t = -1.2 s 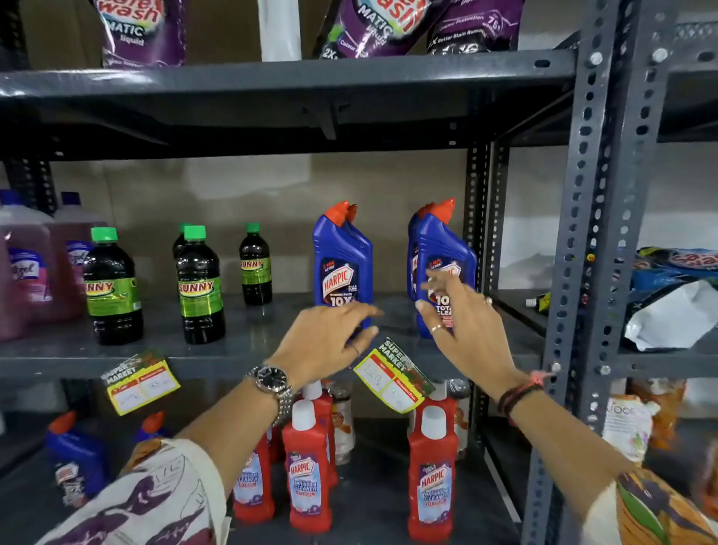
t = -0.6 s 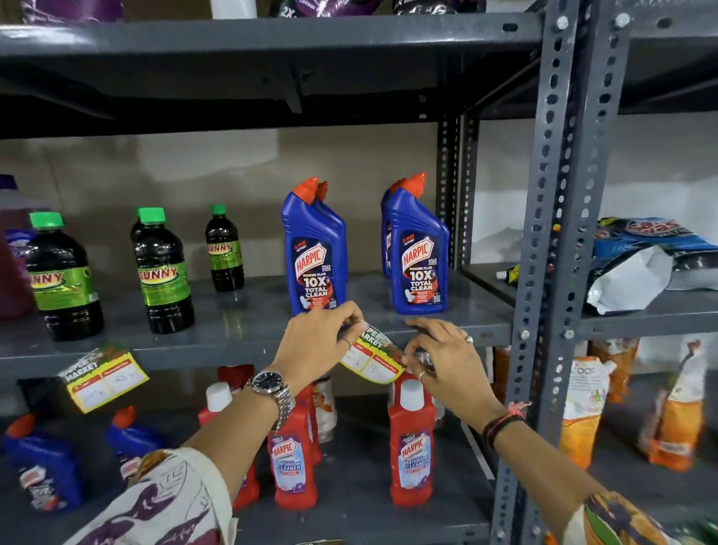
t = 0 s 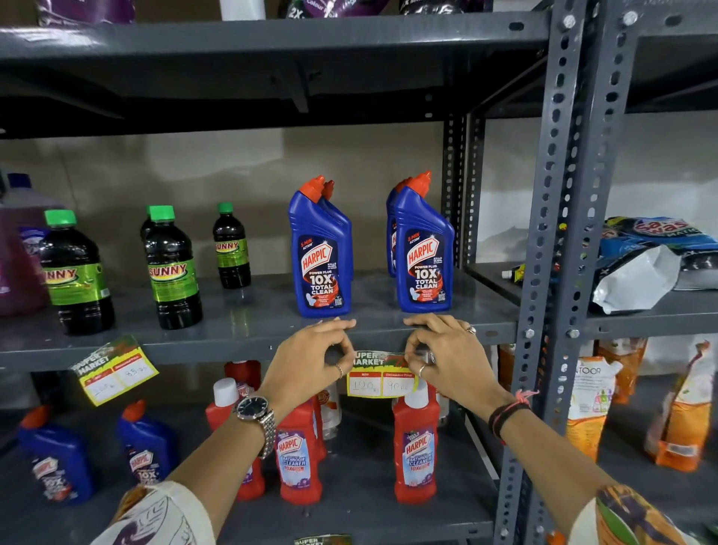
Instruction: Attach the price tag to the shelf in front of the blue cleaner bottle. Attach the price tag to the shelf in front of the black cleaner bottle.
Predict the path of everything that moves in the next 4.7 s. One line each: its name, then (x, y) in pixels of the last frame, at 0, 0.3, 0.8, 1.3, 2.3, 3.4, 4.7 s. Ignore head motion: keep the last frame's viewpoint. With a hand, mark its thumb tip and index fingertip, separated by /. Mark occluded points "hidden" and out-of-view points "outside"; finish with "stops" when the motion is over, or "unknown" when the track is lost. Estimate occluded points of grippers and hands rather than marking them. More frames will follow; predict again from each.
yellow supermarket price tag: (381, 375) (382, 360) (382, 353) (386, 351) (344, 355) stops
left hand: (353, 357)/(351, 358) (355, 344)/(352, 344) (372, 338)/(350, 324) (354, 341)/(348, 325) (55, 372)/(60, 375) (60, 354)/(58, 355) (83, 353)/(68, 356)
right hand: (408, 357)/(407, 351) (407, 343)/(409, 337) (385, 335)/(405, 318) (419, 333)/(411, 318) (126, 339)/(138, 320) (125, 339)/(130, 337) (111, 352)/(130, 341)

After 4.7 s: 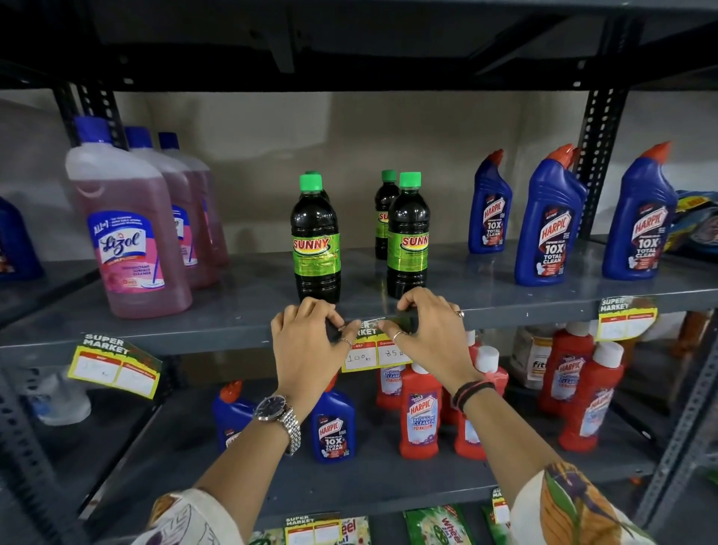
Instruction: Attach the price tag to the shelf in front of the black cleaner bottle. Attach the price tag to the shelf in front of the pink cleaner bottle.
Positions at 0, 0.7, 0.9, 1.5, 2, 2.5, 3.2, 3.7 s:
yellow supermarket price tag: (114, 366) (114, 366) (114, 366) (115, 369) (122, 368) (130, 382) (120, 366) (127, 363)
left hand: (356, 324)/(337, 328) (352, 322)/(331, 326) (322, 327)/(314, 315) (91, 336)/(96, 333) (88, 338)/(86, 338) (93, 359)/(96, 356) (101, 343)/(78, 344) (100, 347)/(84, 333)
right hand: (383, 323)/(401, 312) (403, 321)/(400, 310) (422, 320)/(402, 309) (156, 365)/(169, 354) (148, 346)/(165, 348) (157, 363)/(166, 362) (126, 343)/(157, 351) (159, 336)/(163, 327)

